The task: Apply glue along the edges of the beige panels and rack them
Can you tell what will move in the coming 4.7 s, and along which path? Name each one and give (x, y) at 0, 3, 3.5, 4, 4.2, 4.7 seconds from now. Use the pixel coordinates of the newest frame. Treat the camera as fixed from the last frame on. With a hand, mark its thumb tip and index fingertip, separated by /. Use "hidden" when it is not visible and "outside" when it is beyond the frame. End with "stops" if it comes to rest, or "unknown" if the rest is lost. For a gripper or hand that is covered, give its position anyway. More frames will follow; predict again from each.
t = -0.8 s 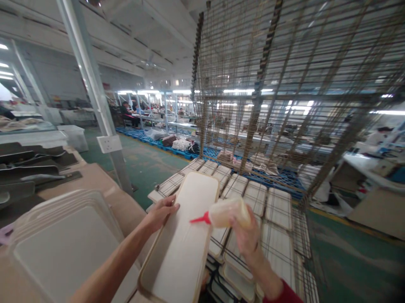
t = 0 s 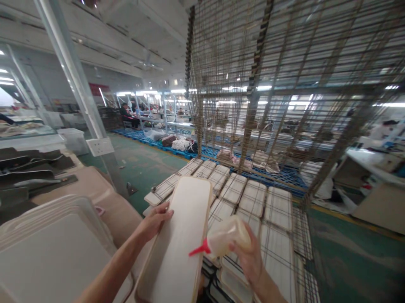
beige rounded panel: (179, 238) hidden hidden (190, 165) stops
translucent glue squeeze bottle: (227, 237) hidden hidden (235, 189) (222, 190) (202, 208)
red nozzle cap: (203, 247) hidden hidden (230, 184) (216, 184) (188, 208)

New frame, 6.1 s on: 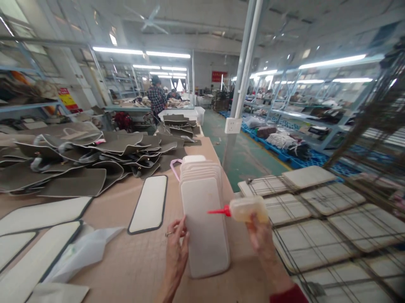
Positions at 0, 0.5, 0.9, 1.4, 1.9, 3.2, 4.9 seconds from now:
translucent glue squeeze bottle: (248, 210) (239, 245) (238, 243) (212, 276) outside hidden hidden
red nozzle cap: (225, 211) (221, 257) (219, 258) (200, 282) hidden hidden hidden
left hand: (186, 232)/(187, 218) (188, 233)/(188, 218) (183, 240)/(184, 226) (221, 296)/(198, 251) outside unknown
right hand: (249, 212)/(250, 206) (242, 238)/(244, 229) (240, 238)/(243, 228) (218, 266)/(206, 263) outside unknown

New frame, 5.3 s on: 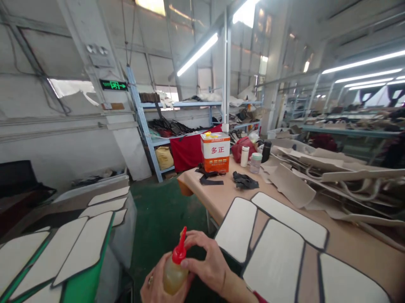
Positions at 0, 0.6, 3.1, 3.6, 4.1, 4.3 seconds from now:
translucent glue squeeze bottle: (176, 276) (185, 202) hidden hidden (186, 155) (196, 146)
red nozzle cap: (180, 251) (188, 192) (238, 173) stops
left hand: (185, 264)/(171, 253) (191, 202)/(185, 195) unknown
right hand: (178, 267)/(181, 253) (186, 188)/(190, 183) (241, 169)/(243, 167) (214, 132)/(213, 130) (224, 130)/(225, 131) (227, 132)/(227, 136)

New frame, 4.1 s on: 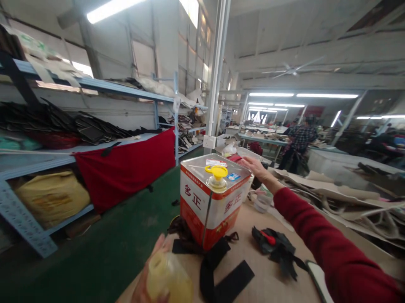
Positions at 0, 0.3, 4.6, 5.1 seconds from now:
translucent glue squeeze bottle: (169, 281) (196, 220) (197, 220) (213, 234)
orange and white metal glue can: (213, 202) (213, 201) (222, 208) (223, 200)
left hand: (171, 250)/(169, 237) (187, 211)/(187, 196) (202, 213)/(196, 197) (229, 249)/(220, 210)
right hand: (238, 159)/(237, 159) (241, 161)/(235, 166) (242, 154)/(240, 160) (234, 163)/(238, 169)

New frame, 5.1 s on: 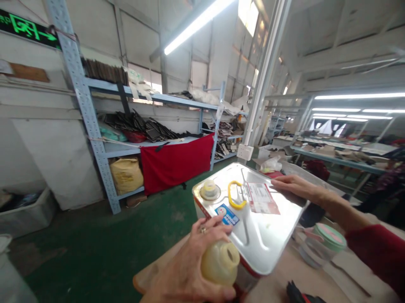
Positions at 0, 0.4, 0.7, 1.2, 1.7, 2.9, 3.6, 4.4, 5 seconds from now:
translucent glue squeeze bottle: (220, 264) outside outside outside outside outside outside outside outside
orange and white metal glue can: (250, 223) (222, 248) (185, 282) outside outside outside outside outside outside
left hand: (235, 298)/(236, 238) outside outside outside outside outside outside outside outside

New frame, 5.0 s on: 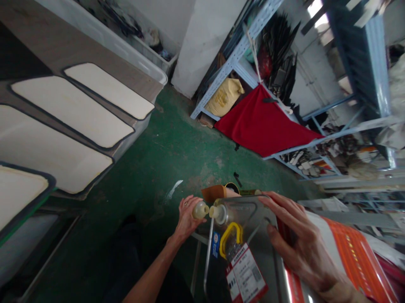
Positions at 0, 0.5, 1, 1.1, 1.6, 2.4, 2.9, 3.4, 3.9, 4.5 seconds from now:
orange and white metal glue can: (285, 255) (283, 255) (279, 253) (280, 253) (275, 245) (266, 244) (265, 245) (264, 245) (262, 245) (261, 245)
right hand: (270, 223)/(261, 200) (268, 222)/(258, 200) (262, 222)/(253, 198) (263, 223)/(254, 198) (260, 222)/(251, 197) (253, 221)/(244, 197) (251, 220)/(242, 196) (249, 220)/(240, 196) (246, 220)/(237, 196) (244, 219)/(235, 196)

